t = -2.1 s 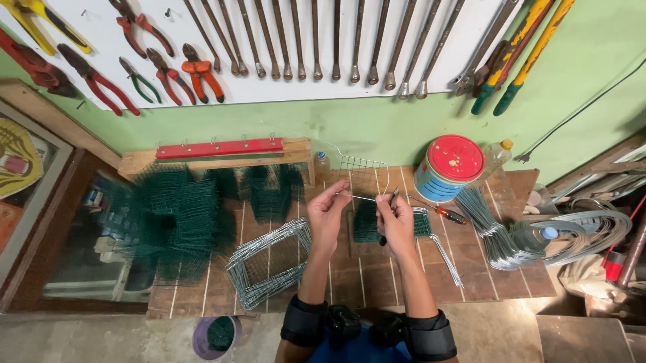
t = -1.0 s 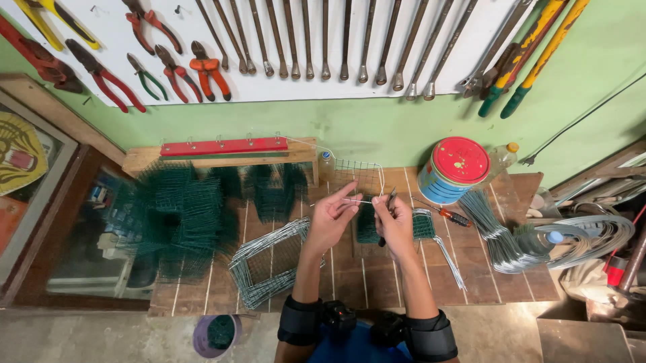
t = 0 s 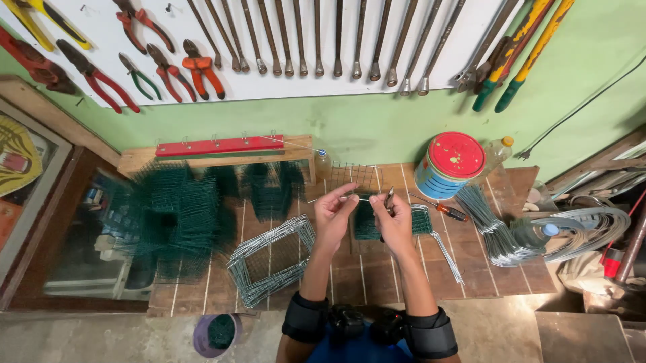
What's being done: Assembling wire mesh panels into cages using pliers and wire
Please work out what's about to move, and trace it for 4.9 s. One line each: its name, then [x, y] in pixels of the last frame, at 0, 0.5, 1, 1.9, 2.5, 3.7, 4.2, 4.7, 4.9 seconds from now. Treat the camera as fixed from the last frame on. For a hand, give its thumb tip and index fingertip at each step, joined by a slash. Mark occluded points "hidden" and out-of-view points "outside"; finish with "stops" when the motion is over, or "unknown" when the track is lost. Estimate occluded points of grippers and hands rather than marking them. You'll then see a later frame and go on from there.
left hand: [356, 198]/[356, 183] [357, 198]/[354, 182] [355, 199]/[350, 183] [355, 199]/[352, 182] [358, 198]/[355, 183] [367, 208]/[363, 183] [365, 207]/[362, 183] [367, 202]/[364, 182] [366, 201]/[364, 184]

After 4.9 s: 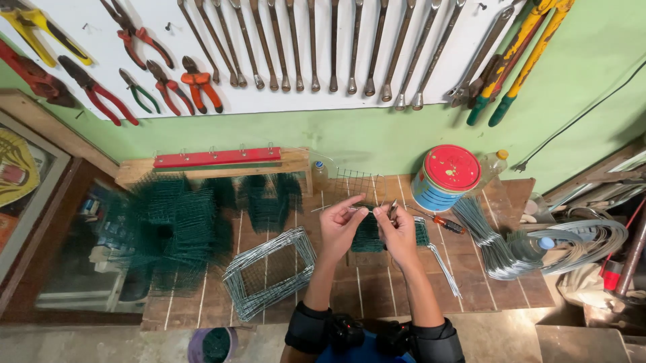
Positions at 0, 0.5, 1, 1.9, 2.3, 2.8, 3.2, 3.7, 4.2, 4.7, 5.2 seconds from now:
bent wire frame with mesh attached: [356, 190] [357, 190] [352, 193] [351, 196] [351, 195] [351, 194] [354, 194] [354, 194] [358, 195] [359, 194] [367, 199]

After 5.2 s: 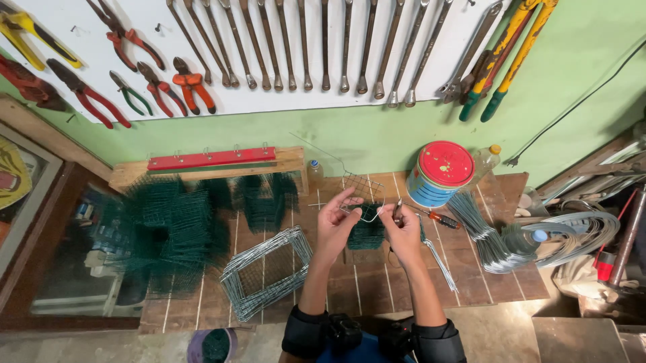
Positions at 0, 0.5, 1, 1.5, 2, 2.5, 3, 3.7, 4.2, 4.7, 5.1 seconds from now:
small pliers with red and black handles: [397, 214] [400, 214] [408, 219] [413, 219] [408, 220] [412, 221] [422, 219] [486, 240] [452, 235] [431, 238] [427, 241]
bent wire frame with mesh attached: [362, 198] [370, 222] [374, 222] [380, 200] [375, 199] [373, 194] [381, 194] [437, 221] [412, 220] [398, 216] [396, 218]
left hand: [358, 211]/[352, 186] [361, 225]/[372, 211] [358, 219]/[375, 216] [359, 210]/[361, 200] [355, 208]/[354, 205] [354, 209]/[354, 205] [360, 210]/[363, 210] [419, 220]/[418, 220] [408, 239]/[407, 234] [393, 234]/[390, 228] [392, 238]/[386, 231]
right hand: [381, 211]/[382, 212] [380, 213]/[395, 188] [393, 212]/[393, 205] [396, 212]/[398, 213] [391, 216]/[393, 217] [394, 216]/[395, 211] [403, 210]/[408, 203] [470, 236]/[470, 236] [445, 234]/[446, 238] [425, 238]/[428, 242] [422, 242]/[426, 240]

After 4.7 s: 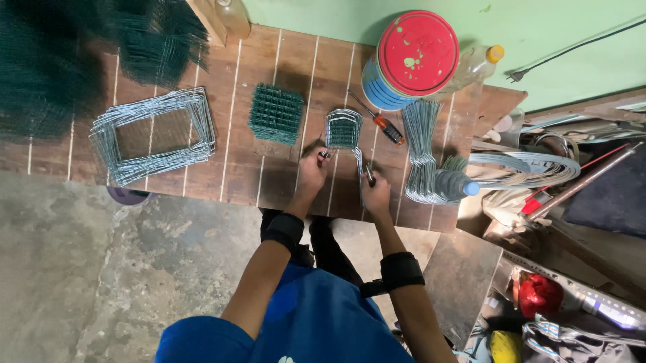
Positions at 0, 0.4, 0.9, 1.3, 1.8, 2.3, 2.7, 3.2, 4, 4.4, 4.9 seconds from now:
small pliers with red and black handles: [369, 175] [365, 176] [364, 164] [363, 165] [381, 171] [408, 206] [492, 239] [469, 238] [466, 239] [463, 240] [466, 245]
bent wire frame with mesh attached: [343, 136] [342, 137] [346, 143] [345, 146] [348, 147] [357, 151] [348, 163] stops
left hand: [328, 158]/[327, 150] [328, 161]/[324, 151] [335, 165]/[329, 147] [338, 167]/[328, 147] [339, 169]/[329, 146] [369, 169]/[362, 142] [439, 208]/[450, 197] [434, 224]/[440, 217] [436, 223]/[438, 220] [435, 222]/[439, 219] [439, 234]/[442, 228]
right hand: [362, 174]/[365, 178] [357, 177]/[364, 174] [355, 166]/[363, 159] [353, 164]/[361, 160] [372, 175]/[382, 166] [393, 205]/[396, 206] [476, 233]/[478, 231] [461, 235]/[466, 226] [459, 232]/[462, 230] [458, 237]/[460, 228] [462, 241]/[462, 234]

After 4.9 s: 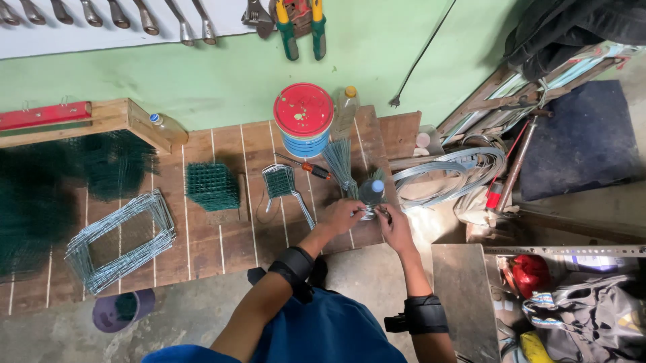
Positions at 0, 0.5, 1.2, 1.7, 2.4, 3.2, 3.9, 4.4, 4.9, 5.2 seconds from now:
small pliers with red and black handles: [385, 214] [394, 222] [346, 201] [273, 163] [239, 176] [234, 179] [239, 181] [238, 171] [216, 169] [209, 181]
bent U-shaped silver wire frame: hidden [366, 211] [313, 166] [224, 161] [115, 172] [108, 177] [109, 183] [97, 156] [149, 158] [146, 158]
small green wire mesh square: hidden hidden hidden hidden [214, 184] [210, 192] [208, 191] [225, 153] [184, 147] [170, 167]
left hand: [362, 214]/[364, 209] [369, 208]/[357, 212] [301, 187]/[300, 168] [205, 187]/[195, 160] [101, 195]/[92, 174] [90, 199]/[85, 174] [93, 206]/[88, 181] [77, 177]/[71, 151] [124, 173]/[125, 148] [123, 175]/[122, 147]
right hand: [379, 211]/[378, 207] [390, 220]/[387, 210] [337, 197]/[332, 186] [254, 162]/[256, 162] [222, 202]/[226, 161] [222, 207]/[224, 169] [221, 193]/[229, 179] [221, 171]/[227, 152] [206, 165]/[211, 160] [198, 182]/[189, 173]

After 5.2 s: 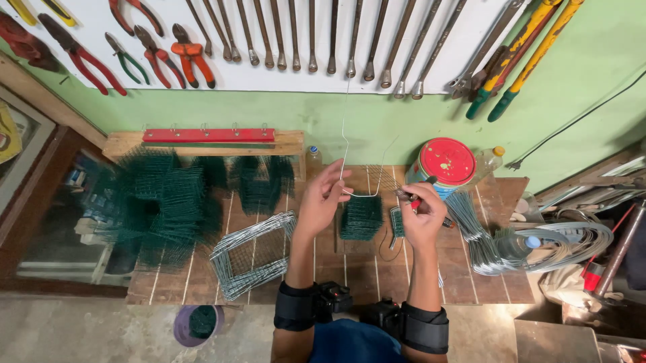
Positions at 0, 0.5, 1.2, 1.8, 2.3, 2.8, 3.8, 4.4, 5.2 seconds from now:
small pliers with red and black handles: [419, 198] [430, 200] [421, 201] [420, 206] [424, 204] [415, 207] [405, 204] [401, 203] [409, 209]
bent U-shaped silver wire frame: [362, 171] [356, 184] [371, 196] [385, 194] [386, 200] [380, 194] [368, 184] [361, 180] [369, 183]
small green wire mesh square: [385, 182] [388, 188] [384, 189] [382, 196] [381, 196] [377, 189] [366, 181] [358, 177] [367, 181]
left hand: [341, 182]/[342, 159] [336, 193]/[338, 170] [353, 199]/[364, 185] [357, 202]/[365, 183] [355, 205]/[362, 185] [350, 195]/[359, 175] [370, 202]/[369, 178] [370, 201]/[365, 174] [374, 208]/[371, 177]
right hand: [402, 197]/[405, 188] [412, 203]/[411, 190] [409, 200]/[412, 188] [398, 199]/[415, 194] [405, 200]/[422, 194] [397, 200]/[413, 197] [390, 195]/[404, 196] [392, 190]/[392, 190] [401, 198]/[397, 190]

